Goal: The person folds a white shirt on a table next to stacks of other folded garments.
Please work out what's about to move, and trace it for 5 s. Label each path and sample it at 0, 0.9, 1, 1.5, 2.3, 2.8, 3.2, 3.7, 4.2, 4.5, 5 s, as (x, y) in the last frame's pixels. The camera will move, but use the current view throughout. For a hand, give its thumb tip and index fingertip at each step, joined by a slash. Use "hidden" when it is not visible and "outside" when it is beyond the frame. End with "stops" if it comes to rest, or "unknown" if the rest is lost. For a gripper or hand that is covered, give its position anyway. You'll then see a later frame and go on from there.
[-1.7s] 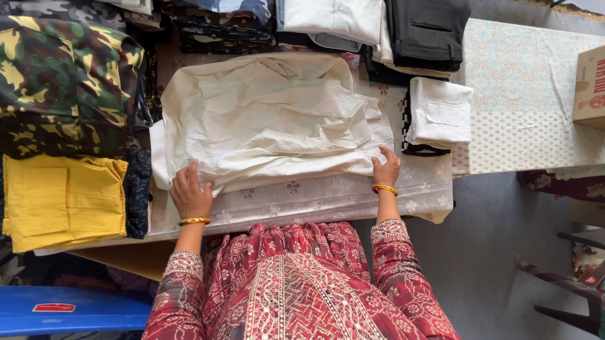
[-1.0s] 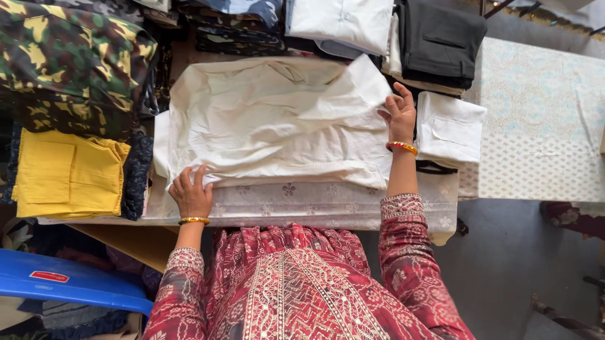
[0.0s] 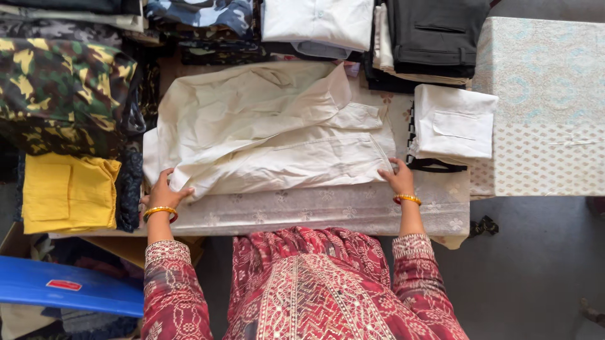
left hand: (191, 191)/(171, 172) (208, 183)/(198, 176) (239, 190)/(236, 180) (223, 186)/(200, 173) (223, 185)/(191, 166) (223, 184)/(191, 165) (221, 182)/(188, 162) (201, 190)/(176, 181) (177, 186)/(153, 190) (154, 180)/(147, 182) (189, 190)/(162, 187)
right hand: (378, 169)/(389, 158) (383, 168)/(391, 158) (353, 162)/(356, 149) (339, 110)/(339, 99) (346, 108)/(341, 109) (356, 113)/(360, 99) (365, 113)/(377, 99) (388, 175)/(397, 163) (385, 166)/(411, 158) (387, 160)/(393, 166) (363, 176)/(371, 163)

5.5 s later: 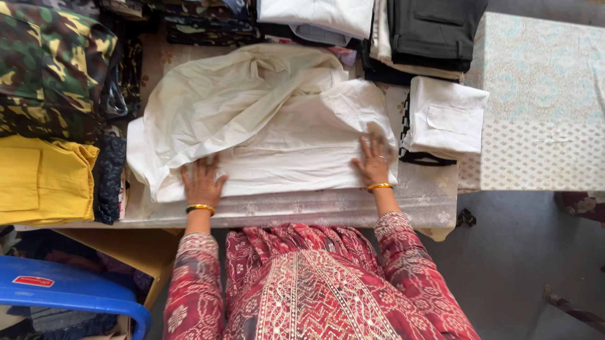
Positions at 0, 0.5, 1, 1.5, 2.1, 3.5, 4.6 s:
white long-sleeved shirt: (265, 125) (260, 126) (264, 122) (262, 125) (264, 125) (264, 137) (262, 130)
left hand: (230, 177)/(218, 152) (254, 180)/(247, 154) (211, 165)/(194, 144) (256, 140)/(256, 128) (292, 182)/(292, 163) (191, 174)/(170, 165) (174, 182)/(146, 192)
right hand: (349, 160)/(361, 136) (318, 165)/(326, 143) (353, 151)/(365, 131) (353, 151)/(366, 130) (313, 143)/(304, 145) (390, 124)/(397, 112) (371, 170)/(391, 158)

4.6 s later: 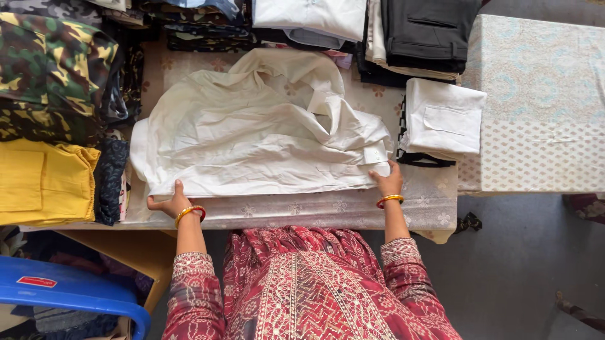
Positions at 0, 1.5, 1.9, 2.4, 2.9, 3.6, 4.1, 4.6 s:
white long-sleeved shirt: (263, 132) (269, 130) (263, 116) (277, 129) (276, 129) (274, 114) (268, 127) (262, 122)
left hand: (179, 184)/(152, 193) (197, 77)/(191, 71) (191, 61)/(187, 51) (248, 139)/(245, 114) (261, 130)/(260, 107) (212, 75)/(201, 56) (204, 154)/(180, 134) (240, 177)/(231, 152)
right hand: (371, 170)/(391, 159) (367, 95)/(375, 90) (369, 67)/(372, 61) (317, 134)/(322, 112) (285, 140)/(283, 120) (332, 91)/(343, 69) (322, 141)/(334, 118) (314, 164)/(320, 142)

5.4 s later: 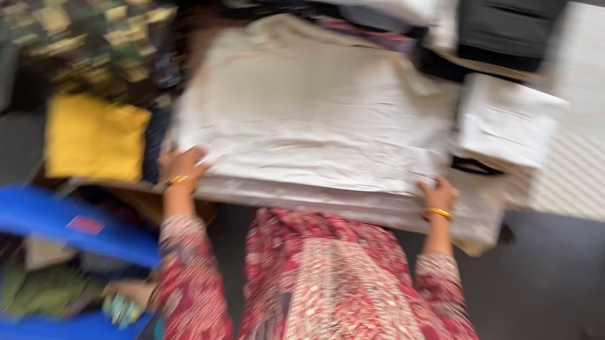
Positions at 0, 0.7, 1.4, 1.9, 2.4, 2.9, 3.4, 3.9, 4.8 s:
white long-sleeved shirt: (310, 111) (322, 112) (324, 116) (309, 111) (313, 109) (318, 110) (309, 125) (307, 138) (312, 146)
left hand: (208, 166)/(203, 154) (205, 162)/(198, 152) (268, 161)/(257, 137) (232, 150)/(220, 129) (223, 94)/(217, 77) (245, 42)/(242, 34) (222, 102)/(220, 95) (243, 117)/(242, 102) (263, 138)/(262, 136)
right hand: (417, 180)/(435, 177) (416, 179)/(432, 190) (368, 174)/(378, 151) (377, 167)/(391, 147) (385, 135)/(395, 124) (410, 91)/(429, 75) (418, 143)/(422, 133) (407, 168)/(406, 159) (341, 158)/(330, 141)

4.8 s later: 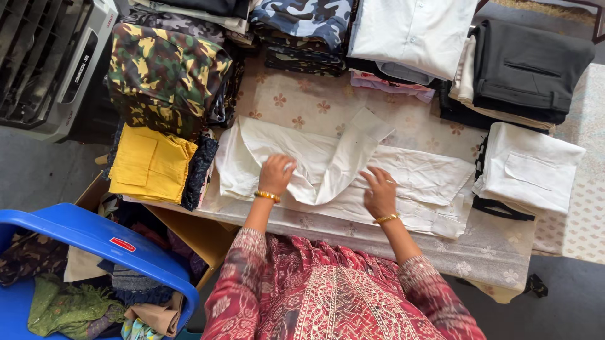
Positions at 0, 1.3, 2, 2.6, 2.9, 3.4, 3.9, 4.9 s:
white long-sleeved shirt: (342, 178) (339, 174) (340, 180) (340, 168) (349, 166) (343, 159) (342, 165) (346, 169)
left hand: (297, 167)/(295, 165) (282, 135)/(267, 116) (262, 125)/(263, 107) (280, 127)/(272, 104) (293, 138)/(283, 115) (271, 125)/(257, 106) (279, 146)/(275, 127) (279, 162)/(284, 160)
right hand: (370, 190)/(360, 174) (430, 166)/(451, 151) (437, 173)/(445, 160) (426, 153)/(441, 137) (399, 163)/(414, 144) (414, 156)/(432, 144) (401, 171)/(415, 155) (357, 230)/(355, 209)

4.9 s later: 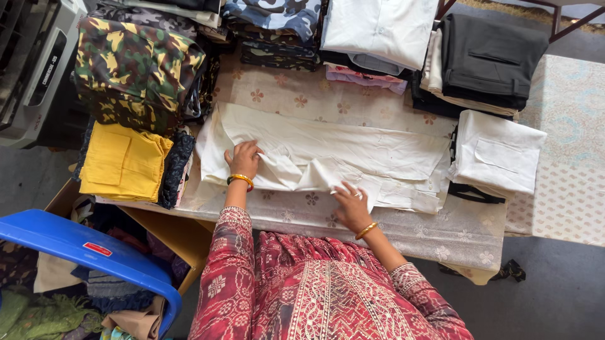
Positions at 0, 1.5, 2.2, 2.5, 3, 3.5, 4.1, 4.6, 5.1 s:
white long-sleeved shirt: (321, 159) (313, 153) (327, 158) (325, 160) (324, 161) (318, 157) (310, 153) stops
left hand: (256, 157)/(260, 155) (254, 109)/(254, 111) (287, 158)/(284, 144) (295, 180)/(306, 167) (298, 181)/(300, 179) (331, 162)/(333, 144) (269, 125)/(257, 105) (267, 128)/(254, 107) (378, 191)/(390, 181)
right hand: (336, 217)/(333, 197) (423, 136)/(431, 140) (374, 165)/(382, 151) (363, 188)/(359, 172) (363, 181)/(364, 179) (338, 167)/(341, 148) (381, 148)/(392, 132) (387, 150)/(394, 135) (407, 171)/(430, 162)

